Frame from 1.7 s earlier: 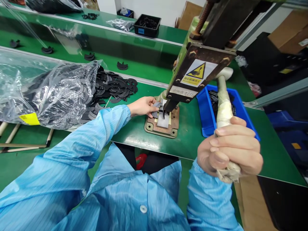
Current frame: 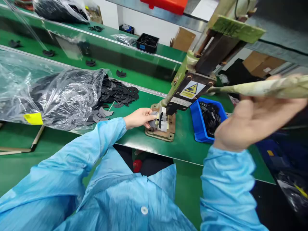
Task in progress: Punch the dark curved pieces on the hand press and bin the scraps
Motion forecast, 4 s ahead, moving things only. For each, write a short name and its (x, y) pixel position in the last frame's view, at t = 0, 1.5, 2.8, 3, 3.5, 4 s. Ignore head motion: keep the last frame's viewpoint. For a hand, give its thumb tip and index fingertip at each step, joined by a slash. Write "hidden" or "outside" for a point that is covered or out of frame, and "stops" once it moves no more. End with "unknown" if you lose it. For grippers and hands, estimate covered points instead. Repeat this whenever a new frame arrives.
tape-wrapped press lever: (267, 88) outside stops
dark curved piece with clip: (155, 121) (152, 141) (162, 82) stops
thin black clip: hidden hidden hidden hidden (214, 129) (202, 132)
left hand: (160, 117)/(153, 118) (156, 136)/(144, 142) (152, 101)/(148, 103) (148, 108)/(143, 114) (147, 116)/(144, 119) (146, 114)/(142, 115)
right hand: (226, 112)/(243, 99) (156, 145)/(154, 140) (184, 147)/(179, 144) (200, 139)/(192, 138) (213, 125)/(216, 124) (205, 133)/(205, 130)

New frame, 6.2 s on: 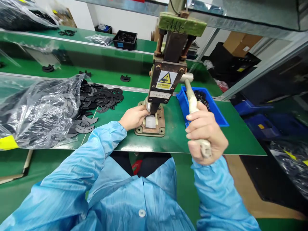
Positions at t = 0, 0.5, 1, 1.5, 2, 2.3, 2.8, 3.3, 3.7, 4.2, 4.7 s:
tape-wrapped press lever: (195, 112) (191, 109) (188, 107) (191, 109) (193, 111) (192, 109) (192, 109) stops
dark curved piece: hidden (85, 122) (87, 120) (140, 116) (147, 113) (148, 113) (147, 114) (148, 115) (146, 109) stops
left hand: (145, 115)/(150, 115) (101, 131)/(102, 124) (88, 129)/(94, 123) (143, 114)/(137, 115) (151, 110)/(144, 113) (151, 114)/(144, 114) (151, 114)/(147, 114) (148, 108)/(141, 115) (134, 118)/(135, 115) (123, 98)/(120, 90) (127, 103)/(125, 97)

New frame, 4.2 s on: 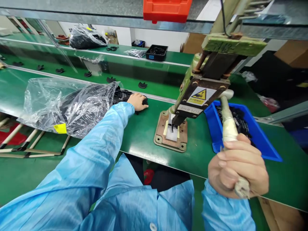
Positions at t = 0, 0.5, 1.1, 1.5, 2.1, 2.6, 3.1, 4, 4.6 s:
tape-wrapped press lever: (230, 130) (231, 132) (231, 131) (231, 132) (232, 133) (230, 132) (230, 132) (229, 132) outside
dark curved piece: hidden (147, 108) (153, 114) (152, 113) (149, 121) (165, 120) (165, 123) (166, 123) (166, 126)
left hand: (148, 106)/(146, 98) (150, 111)/(149, 106) (155, 114)/(151, 113) (156, 107)/(154, 107) (152, 127)/(149, 125) (168, 123)/(165, 123) (170, 123)/(166, 123) (171, 124)/(167, 125) (171, 123)/(169, 125)
right hand: (224, 167)/(221, 167) (230, 167)/(224, 169) (226, 166)/(223, 167) (226, 166)/(222, 167) (227, 166)/(222, 167) (224, 166)/(223, 167) (224, 168)/(223, 168) (233, 169)/(224, 168) outside

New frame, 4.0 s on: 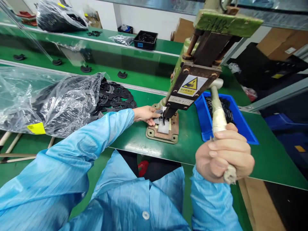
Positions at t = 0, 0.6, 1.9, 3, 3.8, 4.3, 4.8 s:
tape-wrapped press lever: (219, 121) outside outside stops
thin black clip: (164, 119) (160, 118) (151, 149) (152, 149) (144, 102) (147, 84) (147, 84)
dark curved piece: (158, 115) (150, 121) (136, 154) (146, 165) (144, 105) (147, 85) (147, 85)
left hand: (163, 116)/(159, 117) (163, 115)/(161, 117) (159, 138)/(152, 140) (159, 142)/(147, 147) (148, 99)/(143, 104) (150, 89)/(149, 89) (148, 114)/(148, 120)
right hand: (223, 157)/(214, 156) outside (159, 145)/(159, 140) (159, 150)/(157, 146) (185, 148)/(187, 142) (185, 148)/(184, 144) (186, 147)/(181, 144)

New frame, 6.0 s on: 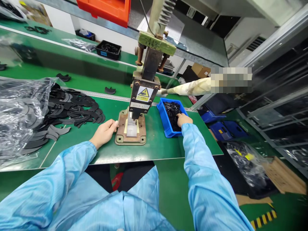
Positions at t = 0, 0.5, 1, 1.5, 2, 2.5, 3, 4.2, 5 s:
tape-wrapped press lever: (202, 85) (202, 85) (202, 85) (202, 85) (202, 85) (204, 93) (165, 117) stops
thin black clip: (178, 116) (182, 116) (147, 144) (136, 149) (126, 132) (133, 122) stops
dark curved piece: hidden hidden hidden hidden hidden hidden hidden (107, 146) (114, 125)
left hand: (118, 122)/(117, 128) (116, 122)/(116, 127) (111, 129)/(112, 134) (131, 150)/(131, 150) (130, 134)/(127, 130) (130, 122)/(131, 123) (129, 122)/(130, 122) (108, 160)/(109, 146) (116, 123)/(110, 126)
right hand: (174, 117)/(177, 115) (180, 116)/(182, 112) (151, 144)/(151, 142) (142, 149)/(140, 147) (154, 133)/(153, 128) (223, 93)/(202, 85) (161, 142)/(163, 145) stops

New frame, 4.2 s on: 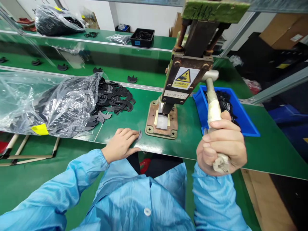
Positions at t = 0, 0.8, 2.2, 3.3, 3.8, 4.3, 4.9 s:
dark curved piece: (138, 136) (145, 117) (160, 117) hidden hidden hidden hidden
dark curved piece: hidden hidden hidden (131, 105) (143, 112) (151, 106) (156, 111)
left hand: (139, 149)/(140, 136) (147, 115)/(141, 117) (160, 122)/(159, 119) (129, 103)/(129, 103) (143, 113)/(144, 110) (153, 110)/(148, 111) (160, 112)/(156, 111)

